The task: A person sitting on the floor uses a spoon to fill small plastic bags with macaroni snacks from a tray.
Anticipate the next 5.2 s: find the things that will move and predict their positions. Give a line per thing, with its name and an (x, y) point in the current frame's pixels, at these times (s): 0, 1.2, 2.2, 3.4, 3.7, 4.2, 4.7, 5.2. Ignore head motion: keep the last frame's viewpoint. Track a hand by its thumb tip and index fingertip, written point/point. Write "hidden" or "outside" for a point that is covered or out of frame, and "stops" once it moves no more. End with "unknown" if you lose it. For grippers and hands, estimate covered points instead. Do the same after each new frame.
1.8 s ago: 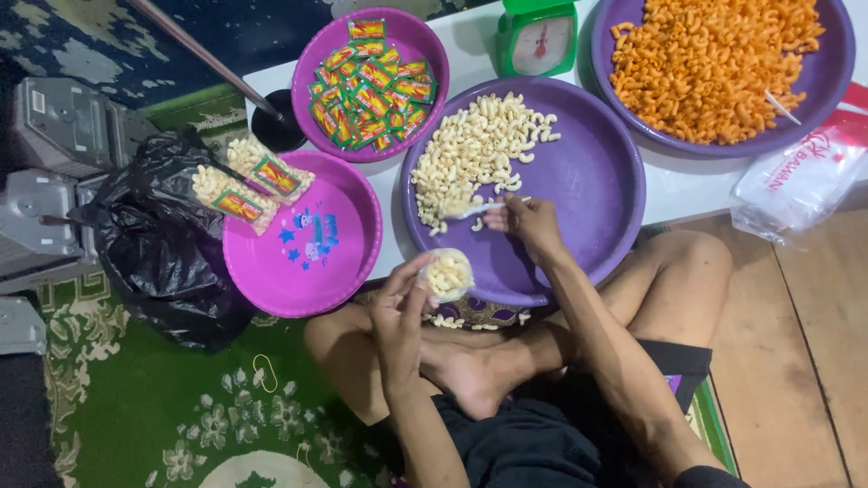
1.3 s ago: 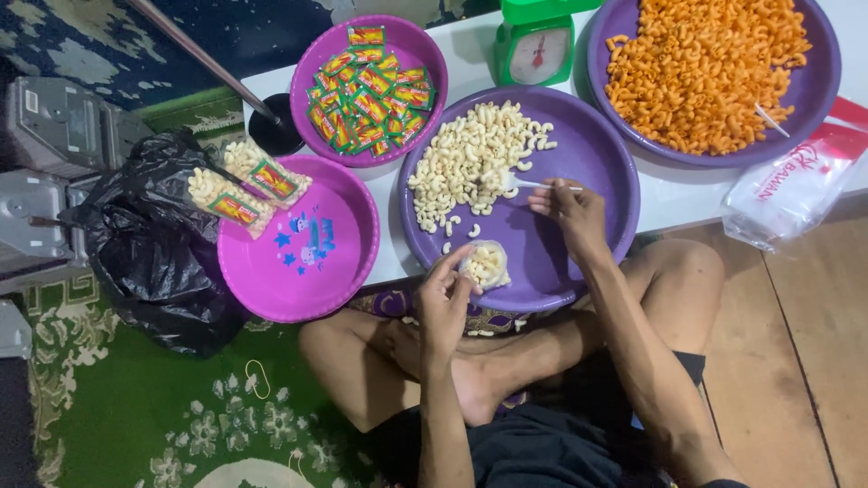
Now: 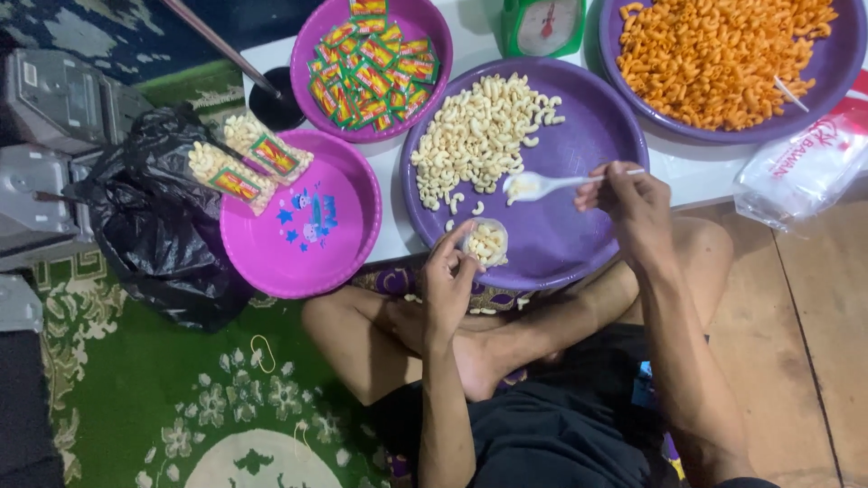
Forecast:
white plastic spoon: (563, 182) (526, 226) (526, 168) (554, 208) (528, 227) (526, 226) (533, 224) (623, 183)
right hand: (617, 159)/(594, 171) (553, 216)/(542, 230) (555, 154)/(541, 162) (603, 183)/(580, 199) (555, 236)/(541, 234) (556, 232)/(543, 236) (560, 230)/(549, 239) (659, 165)/(644, 188)

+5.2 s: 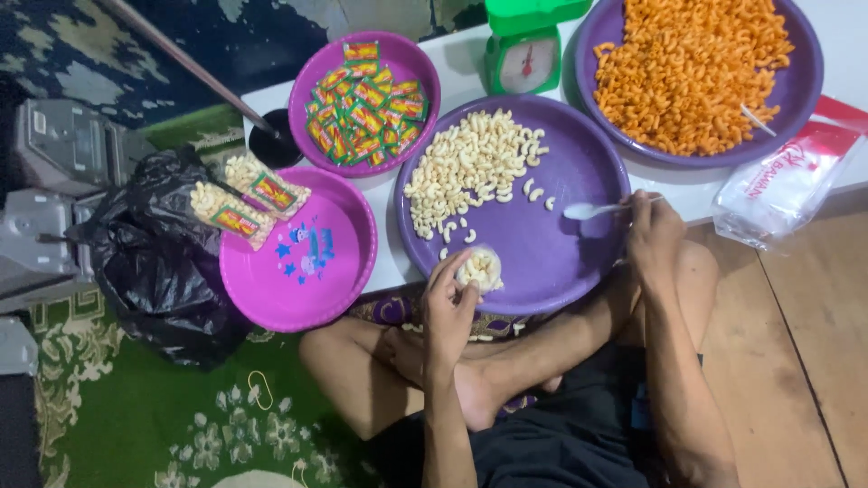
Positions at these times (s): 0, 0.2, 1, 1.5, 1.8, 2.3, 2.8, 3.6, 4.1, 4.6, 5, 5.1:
white plastic spoon: (608, 207) (571, 195) (543, 182) (550, 184) (549, 222) (518, 259) (539, 238) (520, 195) (548, 193) (554, 192) (535, 244) (529, 247)
right hand: (640, 190)/(627, 212) (601, 176)/(590, 196) (578, 176)/(561, 180) (589, 180)/(571, 183) (597, 198)/(575, 213) (541, 262)/(530, 262) (574, 228)/(560, 242) (551, 189)/(538, 193) (581, 192)/(567, 192) (591, 188)/(573, 191) (565, 240)/(554, 247) (554, 253)/(542, 253)

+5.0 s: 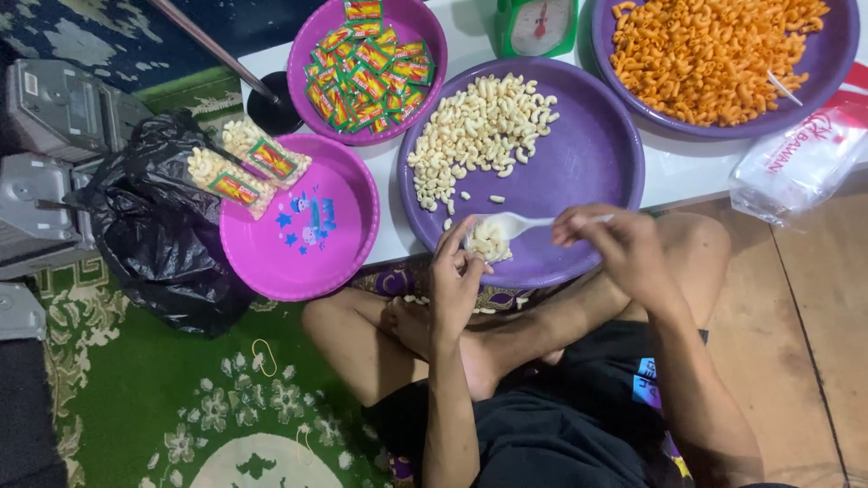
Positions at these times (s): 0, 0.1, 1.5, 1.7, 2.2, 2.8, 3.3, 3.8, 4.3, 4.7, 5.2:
white plastic spoon: (540, 222) (534, 225) (533, 234) (523, 243) (519, 242) (527, 231) (523, 241) (519, 242) (520, 244) (520, 238) (527, 235)
left hand: (479, 262)/(473, 217) (480, 262)/(473, 216) (484, 266)/(488, 221) (483, 266)/(487, 220) (489, 268)/(491, 221) (479, 270)/(489, 222) (478, 269)/(488, 223) (483, 268)/(487, 222) (479, 272)/(487, 225) (480, 268)/(487, 223) (477, 268)/(479, 224)
right hand: (572, 218)/(560, 225) (559, 231)/(547, 231) (548, 227)/(548, 239) (526, 238)/(532, 246) (534, 234)/(538, 251) (536, 237)/(541, 247) (538, 242)/(540, 256) (536, 251)/(526, 251) (537, 245)/(536, 258) (535, 251)/(527, 251) (551, 246)/(537, 243)

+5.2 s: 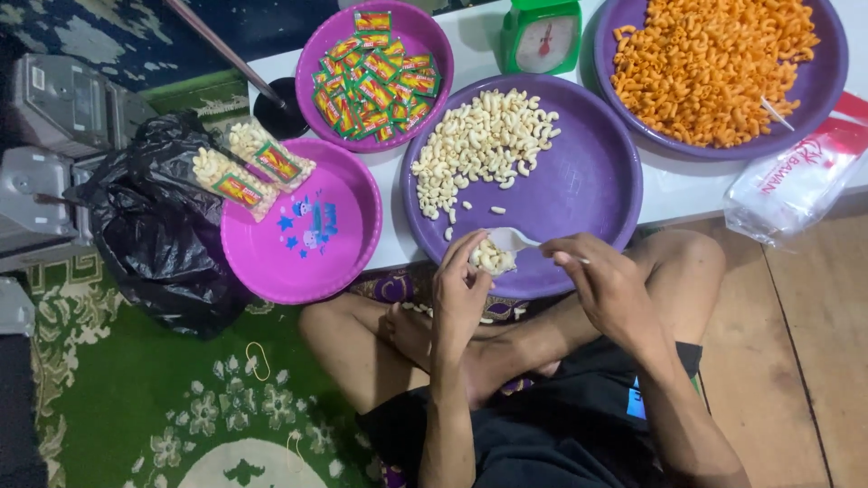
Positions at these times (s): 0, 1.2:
white plastic spoon: (534, 244) (549, 209)
right hand: (559, 255)/(544, 251) (580, 186)/(565, 201)

